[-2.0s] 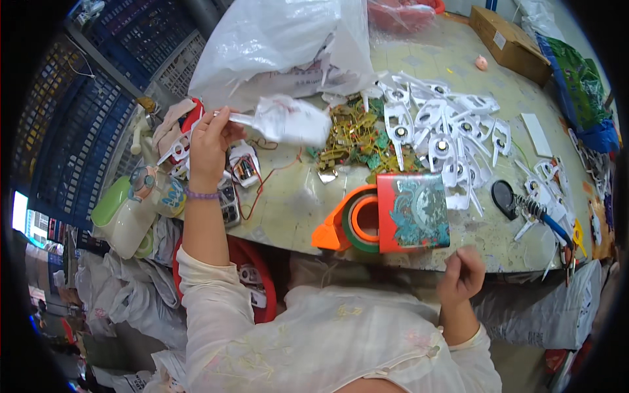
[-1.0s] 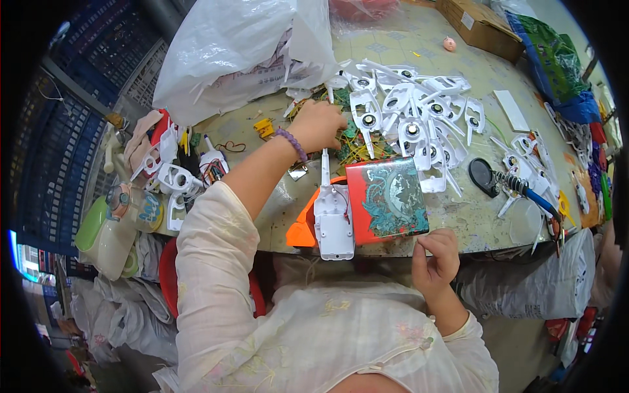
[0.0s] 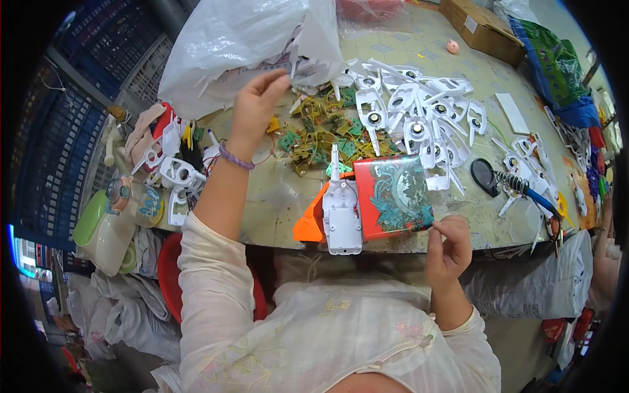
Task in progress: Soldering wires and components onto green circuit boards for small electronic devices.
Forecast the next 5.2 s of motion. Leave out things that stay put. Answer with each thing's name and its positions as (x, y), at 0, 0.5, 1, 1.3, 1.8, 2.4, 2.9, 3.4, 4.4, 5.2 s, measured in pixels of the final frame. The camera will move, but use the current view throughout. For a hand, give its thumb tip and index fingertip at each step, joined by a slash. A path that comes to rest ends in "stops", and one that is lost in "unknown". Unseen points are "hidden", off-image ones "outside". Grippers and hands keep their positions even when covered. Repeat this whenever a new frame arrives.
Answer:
green circuit board with yellow wires: hidden hidden (340, 91) (343, 100) (348, 91) (368, 138) (392, 156) (399, 168) (391, 200) (388, 195)
left hand: (290, 83)/(289, 76) (295, 90)/(302, 88) (318, 127)/(315, 104) (345, 154)/(340, 124) (342, 136)/(342, 109) (355, 148)/(363, 120) (371, 172)/(380, 158) (363, 167)/(373, 156) (349, 201)/(353, 196) (366, 224)/(369, 217)
right hand: (430, 230)/(434, 224) (408, 170)/(407, 155) (332, 98)/(335, 100) (341, 80)/(335, 83) (360, 67)/(344, 70) (379, 140)/(371, 123) (414, 163)/(399, 141) (414, 164)/(401, 142) (395, 207)/(397, 192) (383, 227)/(388, 219)

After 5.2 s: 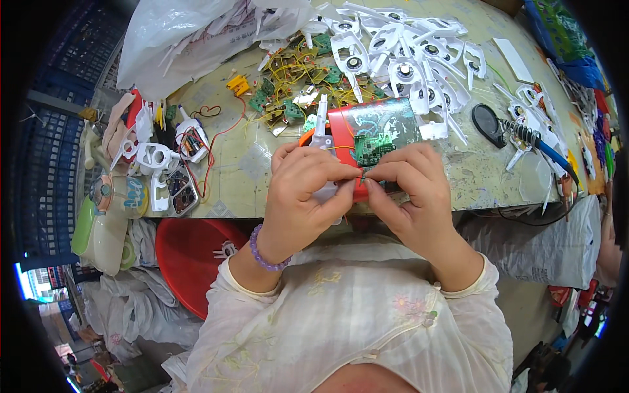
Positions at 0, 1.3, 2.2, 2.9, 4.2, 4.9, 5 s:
blue and black soldering iron: (542, 146) (542, 146) (546, 150) (526, 237) (444, 238) (477, 197) (477, 193)
left hand: (350, 184)/(352, 176) (350, 178)/(356, 172) (352, 176)/(354, 169) (351, 181)/(351, 174) (347, 184)/(351, 175) (336, 188)/(355, 174) (316, 198)/(346, 192)
right hand: (370, 187)/(375, 177) (386, 173)/(388, 160) (557, 158)/(558, 159) (571, 271)/(559, 256) (478, 305)/(476, 267) (515, 257)/(510, 224) (515, 254)/(513, 219)

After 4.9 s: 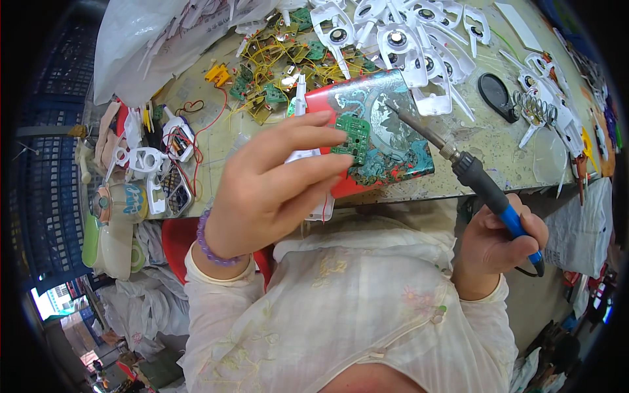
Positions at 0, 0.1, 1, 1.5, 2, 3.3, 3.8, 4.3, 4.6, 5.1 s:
blue and black soldering iron: (486, 189) (486, 183) (464, 188) (466, 204) (457, 209) (452, 220) (452, 219) (445, 224) (501, 207) (603, 165)
left hand: (320, 182)/(339, 166) (299, 196)/(329, 188) (337, 160)/(339, 156) (338, 158)/(337, 152) (338, 158)/(337, 152) (339, 158)/(337, 151) (340, 159)/(339, 153) (339, 160)/(337, 153) (342, 158)/(341, 152) (332, 160)/(332, 153)
right hand: (527, 260)/(524, 219) (528, 255)/(527, 213) (517, 253)/(508, 204) (522, 251)/(505, 217) (512, 260)/(496, 225) (491, 283)/(490, 241) (492, 284)/(490, 242) (478, 295)/(480, 254) (533, 282)/(534, 242) unknown

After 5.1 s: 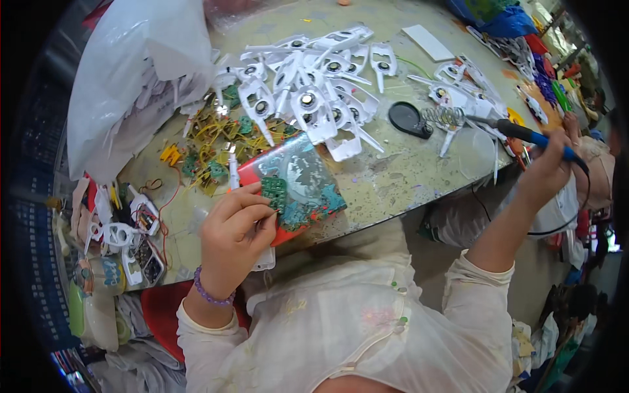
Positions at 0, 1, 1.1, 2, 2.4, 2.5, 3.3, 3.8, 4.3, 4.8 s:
white plastic back casing with antenna: (263, 257) (248, 236) (249, 236) (254, 229) (262, 231) stops
green circuit board with yellow wires: (273, 194) (224, 224) (222, 226) (224, 250) (227, 218) (226, 211) (227, 208) hidden hidden hidden
blue and black soldering iron: (521, 133) (468, 121) stops
white plastic front shell with speaker: (311, 107) (311, 107) (311, 107) (311, 107) (311, 107) (311, 107) (332, 83) (302, 192) (280, 184) (290, 183)
left hand: (268, 216)/(265, 211) (239, 232)/(214, 198) (237, 238)/(211, 205) (235, 268)/(213, 249) (242, 227)/(218, 194) (244, 226)/(222, 196) (230, 213)/(226, 206) (242, 218)/(240, 212) (269, 218)/(266, 210) (295, 212)/(290, 210)
right hand: (557, 129)/(544, 127) (358, 200)/(358, 193) (351, 200)/(351, 191) (259, 230)/(240, 210) (265, 216)/(253, 206) (262, 214)/(252, 206) (359, 97)/(355, 86) (290, 170)/(271, 172) (296, 210)/(288, 198) (480, 142)/(489, 138)

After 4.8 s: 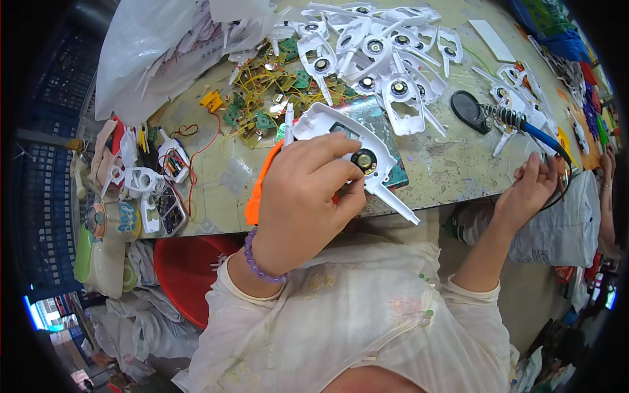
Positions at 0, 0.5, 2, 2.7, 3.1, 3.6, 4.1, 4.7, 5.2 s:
blue and black soldering iron: (532, 130) (539, 132) (451, 221) (449, 234) (441, 183) (408, 185) (433, 185) (486, 203) (468, 156)
left hand: (354, 179)/(350, 176) (350, 180)/(346, 178) (353, 182)/(349, 178) (351, 179)/(347, 177) (354, 196)/(347, 168) (306, 194)/(254, 165) (344, 174)/(341, 171) (352, 171)/(351, 169) (357, 176)/(356, 173)
right hand: (535, 155)/(543, 153) (558, 134)/(551, 131) (500, 267)/(493, 229) (481, 291)/(485, 261) (443, 238)/(469, 211) (422, 214)/(441, 197) (454, 186)/(453, 168) (491, 236)/(499, 203) (468, 206)/(477, 168)

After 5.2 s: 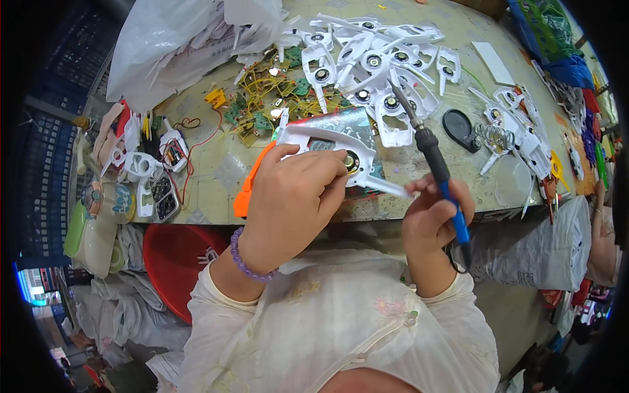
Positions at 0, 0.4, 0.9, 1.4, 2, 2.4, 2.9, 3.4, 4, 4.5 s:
blue and black soldering iron: (433, 159) (396, 191) (441, 198) (441, 197) (434, 196) (430, 199) (489, 210) (533, 152) (506, 156) (506, 156)
white plastic front shell with speaker: (338, 154) (338, 153) (341, 154) (340, 154) (340, 154) (340, 153) (346, 154) (342, 156) (339, 153) (285, 174)
left hand: (339, 178)/(338, 175) (339, 184)/(336, 183) (335, 189)/(333, 189) (335, 190)/(334, 191) (336, 190)/(333, 190) (338, 190)/(335, 190) (340, 188)/(341, 184) (334, 187)/(334, 187) (326, 207)/(316, 176) (271, 194)/(275, 178)
right hand: (444, 215)/(457, 179) (432, 265)/(446, 227) (507, 230)/(483, 212) (508, 232)/(486, 209) (501, 230)/(481, 207) (499, 234)/(480, 214) (538, 241)/(519, 220) (546, 150)/(539, 147) (367, 227)/(355, 216) (297, 241)/(259, 225)

